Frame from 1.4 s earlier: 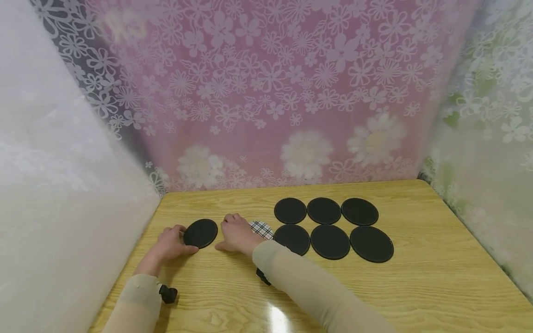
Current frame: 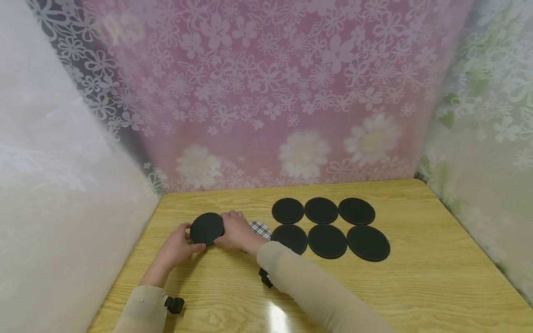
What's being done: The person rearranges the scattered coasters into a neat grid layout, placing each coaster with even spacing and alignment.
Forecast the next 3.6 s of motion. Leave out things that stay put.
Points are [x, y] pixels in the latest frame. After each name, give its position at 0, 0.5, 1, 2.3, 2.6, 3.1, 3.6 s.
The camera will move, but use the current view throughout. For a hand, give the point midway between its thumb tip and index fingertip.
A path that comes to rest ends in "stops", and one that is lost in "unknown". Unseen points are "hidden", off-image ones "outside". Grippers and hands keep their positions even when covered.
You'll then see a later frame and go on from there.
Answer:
round black coaster: [207, 228] [218, 218] [234, 208] [256, 205] stops
left hand: [205, 234] [215, 224] [231, 214] [253, 207] [253, 210] stops
right hand: [223, 228] [235, 220] [250, 210] [271, 204] stops

